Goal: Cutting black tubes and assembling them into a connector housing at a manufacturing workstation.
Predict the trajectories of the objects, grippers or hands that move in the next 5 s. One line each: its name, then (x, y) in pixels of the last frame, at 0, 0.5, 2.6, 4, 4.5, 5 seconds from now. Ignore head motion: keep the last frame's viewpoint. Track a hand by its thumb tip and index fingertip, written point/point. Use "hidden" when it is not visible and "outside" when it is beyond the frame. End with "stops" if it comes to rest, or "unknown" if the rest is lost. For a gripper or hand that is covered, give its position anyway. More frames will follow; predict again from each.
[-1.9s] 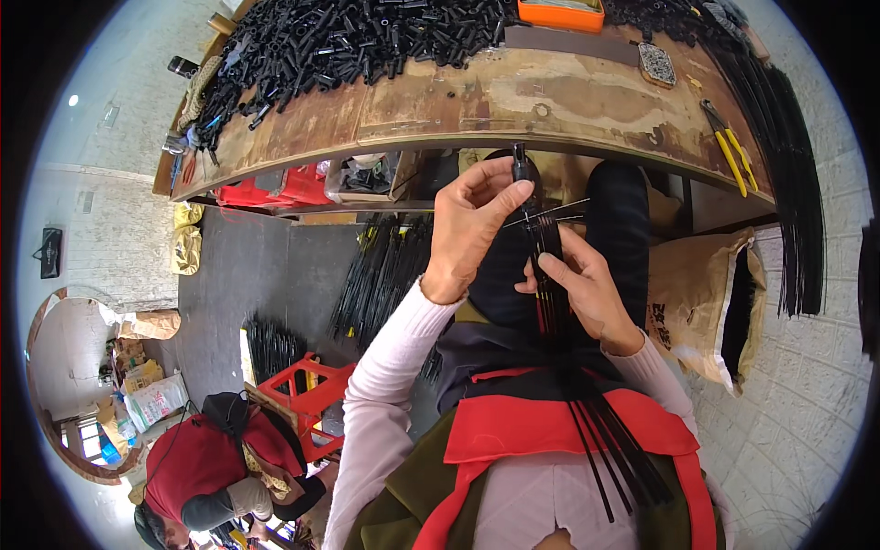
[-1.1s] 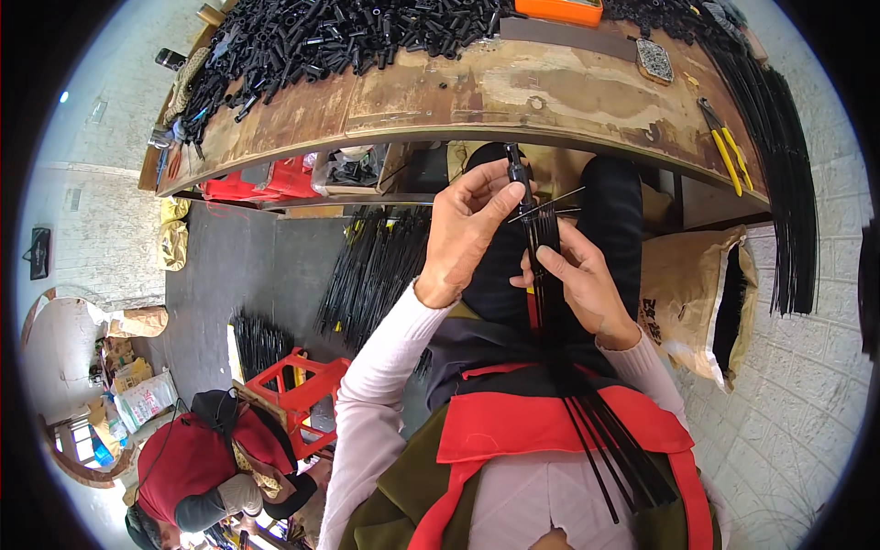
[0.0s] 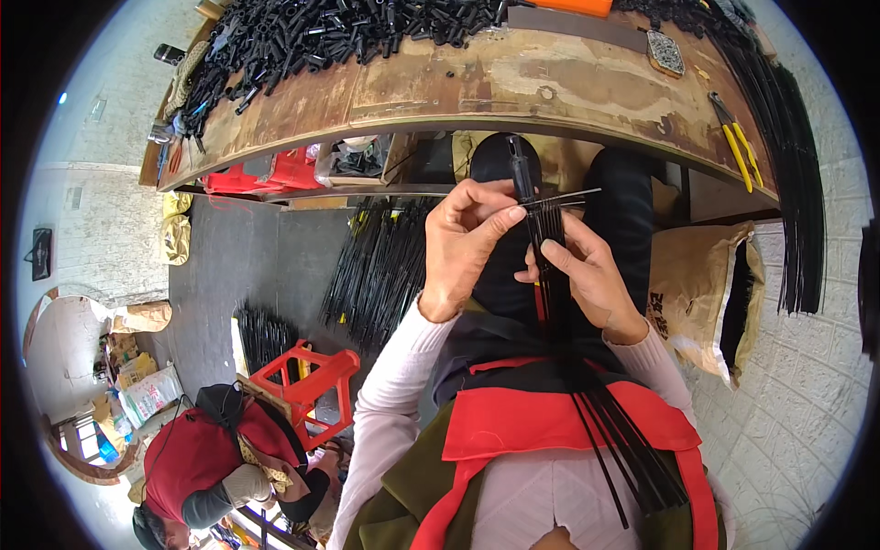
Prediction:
black rib bundle with tubular plastic hub: (549, 250) (546, 251) (520, 217) (516, 191) (512, 192) (504, 199)
left hand: (519, 216)/(507, 203) (522, 214)/(495, 164) (514, 207)/(525, 162) (553, 189)/(539, 169) (553, 194)/(544, 174) (536, 203)/(541, 194)
right hand: (546, 242)/(529, 219) (546, 246)/(529, 224) (544, 225)/(541, 219) (539, 213)/(548, 197) (545, 208)/(541, 194) (543, 211)/(524, 200)

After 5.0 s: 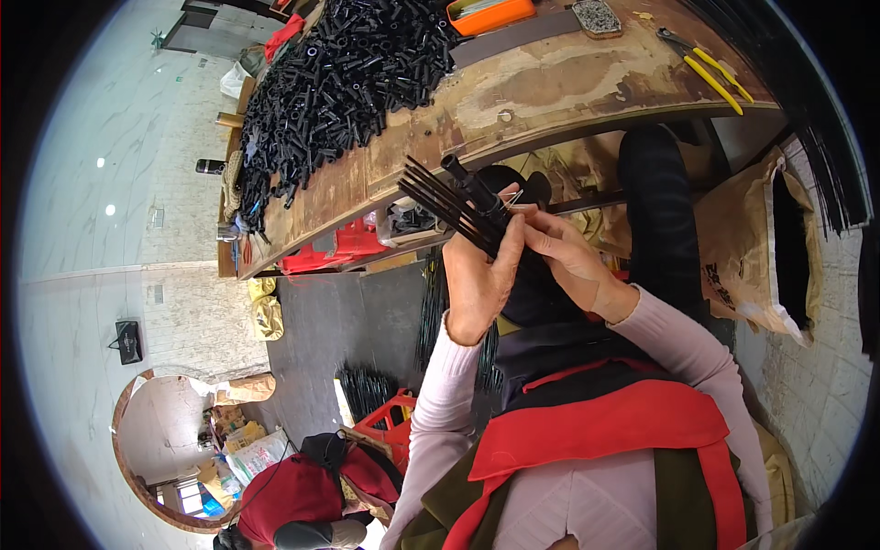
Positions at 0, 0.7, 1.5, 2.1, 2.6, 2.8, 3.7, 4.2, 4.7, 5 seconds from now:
black rib bundle with tubular plastic hub: (490, 225) (498, 190) (535, 226) (526, 234) (531, 233) (535, 234) (519, 231) (524, 229) (533, 231) (535, 224)
yellow-handled cutting pliers: (703, 66) (703, 66) (627, 253) (624, 255) (622, 250) (624, 247) (614, 248) (609, 229) (612, 236) (613, 213)
left hand: (514, 220)/(521, 209) (527, 196)/(538, 197) (568, 238)/(581, 209) (561, 248)/(582, 217) (570, 245)/(576, 211) (574, 248)/(577, 213) (557, 245)/(570, 205) (556, 245)/(568, 198) (567, 250)/(586, 207) (566, 239)/(588, 203)
right hand: (529, 224)/(513, 220) (660, 128)/(664, 101) (644, 254)/(612, 214) (646, 249)/(610, 206) (654, 248)/(610, 195) (656, 251)/(613, 198) (634, 245)/(599, 204) (623, 229)/(593, 192) (643, 253)/(624, 213) (645, 225)/(628, 175)

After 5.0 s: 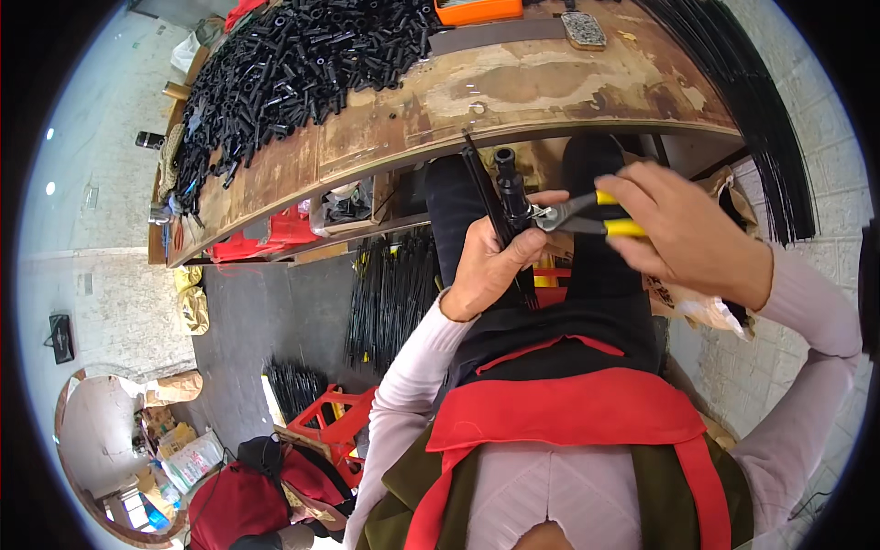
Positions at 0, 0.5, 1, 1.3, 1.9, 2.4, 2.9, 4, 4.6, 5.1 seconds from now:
black rib bundle with tubular plastic hub: (507, 219) (493, 217) (497, 225) (503, 225) (493, 217) (506, 219) (510, 217) (508, 229) (500, 225) (500, 238)
yellow-handled cutting pliers: (598, 214) (585, 219) (587, 252) (596, 251) (594, 220) (603, 212) (601, 213) (611, 263) (598, 248) (588, 264)
left hand: (543, 236)/(558, 204) (528, 227)/(538, 189) (528, 240)/(525, 233) (533, 239)/(536, 244) (523, 227)/(523, 221) (534, 228)/(534, 226) (542, 228)/(542, 217) (552, 248)/(561, 208) (541, 250)/(550, 219) (539, 259)/(538, 243)
right hand: (618, 228)/(612, 182) (612, 242)/(608, 204) (586, 254)/(598, 282) (591, 262)/(625, 289) (609, 231)/(575, 180) (616, 213)/(582, 159) (605, 222)/(603, 176) (622, 289)/(602, 256) (614, 277)/(597, 228) (586, 277)/(579, 271)

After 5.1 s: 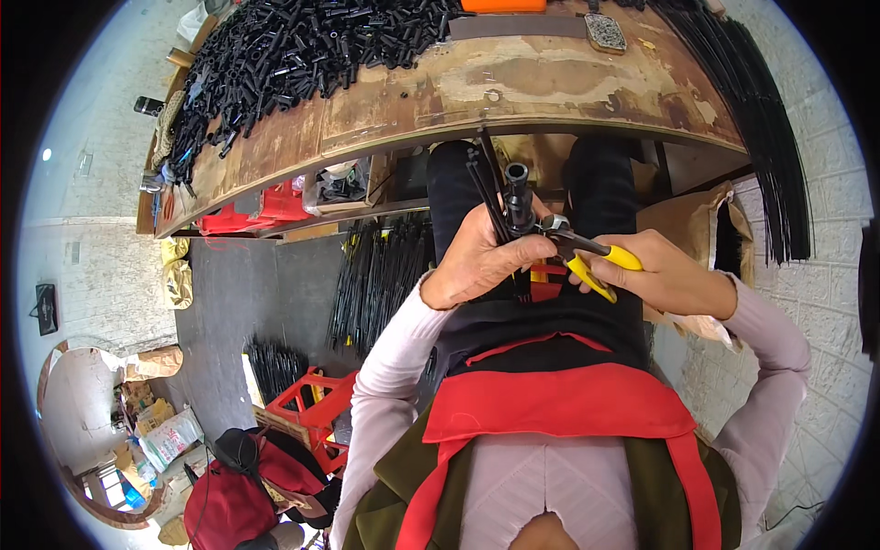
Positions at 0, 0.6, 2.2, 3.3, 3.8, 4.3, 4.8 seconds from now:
black rib bundle with tubular plastic hub: (513, 223) (525, 233) (514, 200) (529, 218) (563, 217) (543, 213) (535, 213)
yellow-handled cutting pliers: (595, 258) (609, 269) (609, 14) (627, 214) (646, 227) (626, 218) (622, 225)
left hand: (551, 247)/(549, 231) (568, 266)/(557, 242) (553, 207)/(559, 185) (516, 216)/(563, 181) (566, 214)/(594, 183) (537, 212)/(578, 182) (537, 213)/(571, 181)
right hand: (593, 270)/(584, 265) (606, 282)/(609, 292) (606, 32)/(615, 32) (572, 230)/(577, 211) (601, 233)/(606, 218) (580, 222)/(584, 208) (576, 229)/(578, 216)

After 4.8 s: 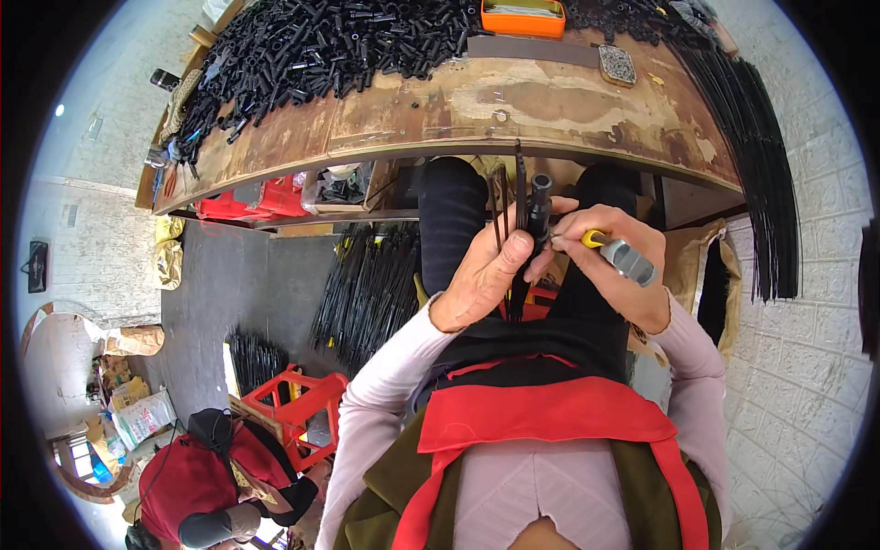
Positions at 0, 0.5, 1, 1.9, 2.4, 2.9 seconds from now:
black rib bundle with tubular plastic hub: (529, 234) (529, 231) (522, 221) (513, 235) (519, 225) (472, 187)
yellow-handled cutting pliers: (612, 252) (622, 239) (603, 212) (603, 276) (607, 249) (616, 160)
left hand: (531, 234)/(566, 206) (525, 229)/(566, 205) (515, 215)/(558, 190) (499, 232)/(543, 233) (501, 212)/(551, 224) (450, 157)/(513, 156)
right hand: (566, 252)/(570, 240) (567, 245)/(567, 230) (563, 220)/(570, 208) (584, 282)/(594, 299) (605, 268)/(603, 256) (607, 173)/(617, 149)

